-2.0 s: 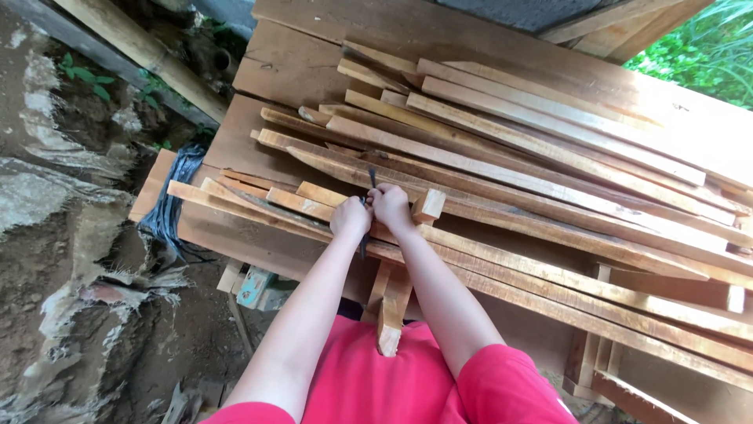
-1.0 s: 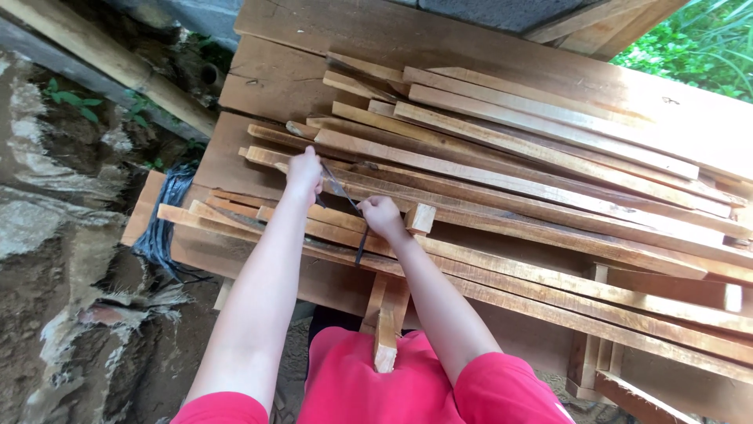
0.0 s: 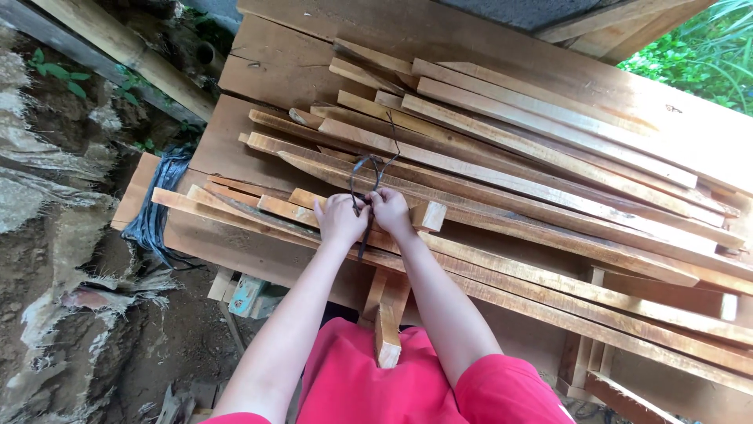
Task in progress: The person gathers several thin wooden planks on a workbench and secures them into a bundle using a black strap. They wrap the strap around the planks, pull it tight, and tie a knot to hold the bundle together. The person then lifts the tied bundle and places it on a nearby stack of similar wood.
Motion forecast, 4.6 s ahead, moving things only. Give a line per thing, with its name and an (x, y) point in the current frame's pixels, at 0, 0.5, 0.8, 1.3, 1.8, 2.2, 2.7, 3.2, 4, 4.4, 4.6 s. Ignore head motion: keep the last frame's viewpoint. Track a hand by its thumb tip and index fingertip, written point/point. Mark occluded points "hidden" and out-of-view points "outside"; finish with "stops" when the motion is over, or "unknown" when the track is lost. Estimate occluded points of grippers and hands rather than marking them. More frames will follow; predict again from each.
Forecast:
black tying strap: (367, 203) (364, 203) (365, 203) (364, 210) (371, 227) (369, 213) (367, 201) stops
left hand: (369, 209)/(364, 208) (369, 214)/(368, 211) (372, 212)/(369, 212) (369, 225)/(365, 234) (372, 237)/(370, 235) (369, 224)/(369, 224) (370, 188)/(368, 198) (363, 209)/(364, 207) (371, 203)/(369, 206) stops
right hand: (373, 195)/(366, 199) (371, 200)/(364, 195) (375, 195)/(381, 182) (375, 187)/(376, 193) (370, 208)/(373, 217) (377, 199)/(372, 200) (367, 203)/(366, 202) (373, 201)/(369, 206) (378, 209)/(378, 207) (374, 206)/(370, 203) (379, 207)/(375, 208)

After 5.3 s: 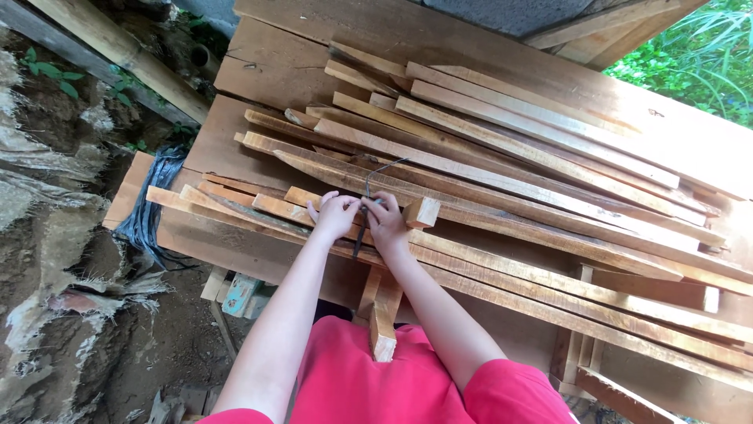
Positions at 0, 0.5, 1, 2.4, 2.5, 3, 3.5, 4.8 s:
black tying strap: (364, 207) (366, 215) (368, 212) (364, 213) (368, 213) (346, 235) stops
left hand: (363, 203)/(362, 203) (353, 194)/(353, 199) (367, 185)/(365, 192) (358, 179)/(359, 185) (361, 177)/(360, 179) (356, 257)/(341, 228) (329, 264)/(326, 238) (136, 226)/(138, 222)
right hand: (367, 211)/(361, 200) (375, 231)/(368, 227) (365, 232)/(373, 231) (363, 249)/(371, 240) (362, 251)/(373, 223) (360, 265)/(372, 220) (351, 236)/(371, 224) (134, 205)/(154, 205)

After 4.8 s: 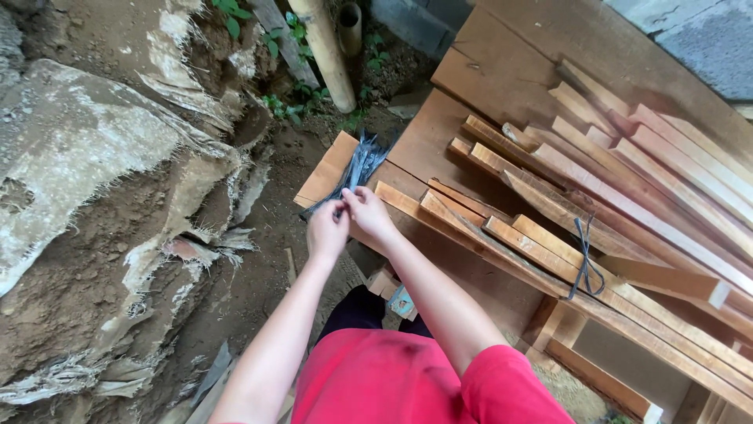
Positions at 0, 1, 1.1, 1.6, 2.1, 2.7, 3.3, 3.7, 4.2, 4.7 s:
black tying strap: (345, 200) (618, 290) (642, 306) (701, 370) (727, 390) (720, 389) (719, 396) (711, 383) (708, 367) (703, 360)
left hand: (347, 213)/(348, 209) (605, 311)/(598, 300) (632, 323)/(624, 311) (696, 364)/(675, 342) (660, 389)/(700, 346) (649, 385)/(698, 352) (658, 390)/(702, 352) (648, 386)/(685, 341) (651, 383)/(697, 343) (652, 384)/(696, 351)
right hand: (346, 190)/(350, 191) (613, 293)/(608, 308) (637, 308)/(625, 317) (704, 365)/(681, 365) (724, 394)/(731, 383) (718, 388)/(731, 370) (723, 393)/(735, 374) (716, 381)/(723, 366) (719, 362)/(711, 367) (718, 359)/(697, 363)

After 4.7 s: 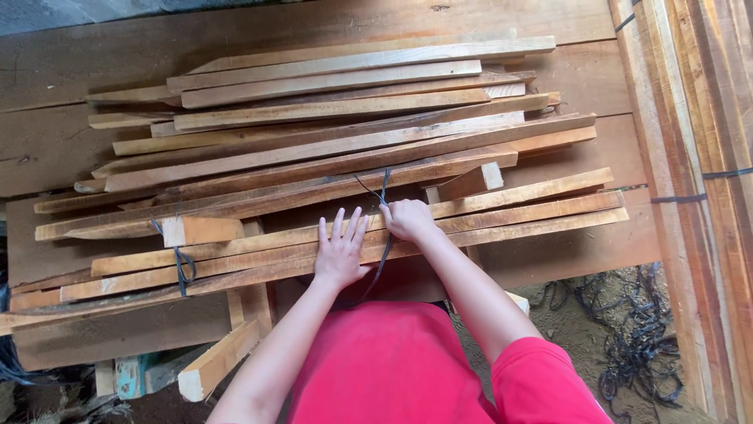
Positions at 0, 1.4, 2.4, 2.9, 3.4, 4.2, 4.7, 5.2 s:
black tying strap: (386, 217) (355, 231) (398, 282) (404, 295) (399, 207) (384, 192) (394, 197) (404, 214)
left hand: (367, 267)/(365, 217) (350, 206)/(357, 205) (365, 215)/(359, 209) (397, 215)/(377, 224) (405, 211)/(403, 208) (386, 194)/(391, 201) (390, 200)/(387, 210) (401, 202)/(396, 213)
right hand: (385, 210)/(395, 219) (364, 239)/(357, 234) (389, 269)/(388, 277) (404, 270)/(400, 270) (398, 268)/(398, 273) (418, 296)/(407, 296) (428, 259)/(423, 272) (403, 188)/(399, 199)

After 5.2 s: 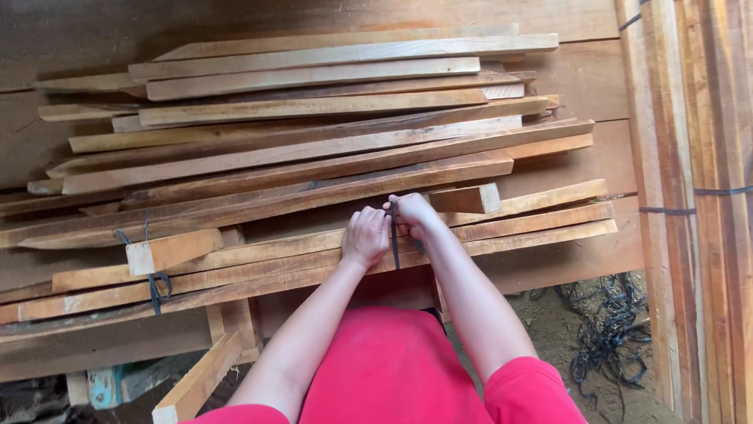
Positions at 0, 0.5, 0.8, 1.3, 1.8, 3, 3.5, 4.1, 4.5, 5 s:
black tying strap: (393, 226) (392, 224) (388, 220) (381, 213) (375, 204) (381, 204) (370, 204) (376, 203) (378, 206) (380, 212)
left hand: (391, 216)/(385, 226) (391, 217)/(386, 224) (386, 214)/(381, 222) (380, 203)/(382, 219) (374, 201)/(382, 211) (376, 206)/(374, 217) (375, 205)/(373, 210) (376, 206)/(368, 214) (378, 200)/(373, 211) (381, 212)/(379, 215)
right hand: (392, 196)/(388, 208) (387, 192)/(385, 208) (383, 189)/(387, 204) (428, 196)/(407, 195) (379, 223)/(379, 219) (390, 207)/(381, 211) (379, 212)/(373, 213) (379, 207)/(380, 219) (378, 205)/(379, 219) (385, 202)/(383, 213)

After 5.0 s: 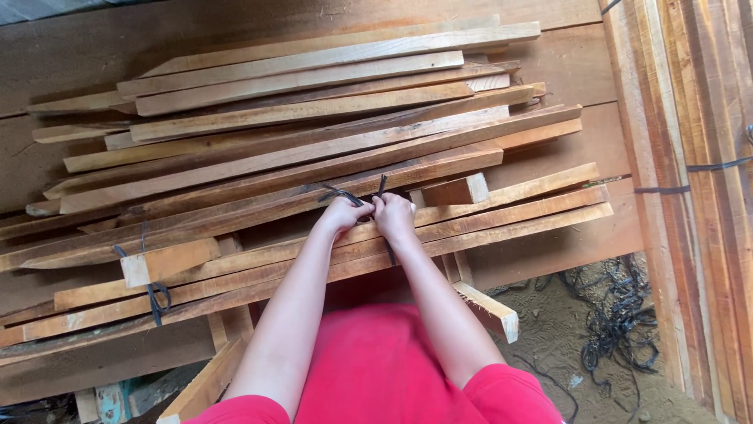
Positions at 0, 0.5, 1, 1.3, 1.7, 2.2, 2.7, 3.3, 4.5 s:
black tying strap: (373, 207) (375, 210) (374, 212) (378, 216) (377, 216) (372, 215) (368, 206) (372, 232) (366, 229)
left hand: (373, 207)/(373, 211) (371, 208)/(371, 206) (374, 212)/(375, 212) (375, 210)/(371, 212) (371, 207)/(370, 211) (371, 203)/(371, 209) (366, 193)/(369, 200) (364, 194)/(368, 209) (366, 204)/(372, 216)
right hand: (377, 197)/(376, 209) (377, 215)/(374, 209) (385, 214)/(384, 213) (387, 219)/(385, 225) (382, 220)/(381, 225) (374, 221)/(379, 214) (370, 207)/(365, 211) (381, 241)/(377, 242) (375, 243)/(373, 243)

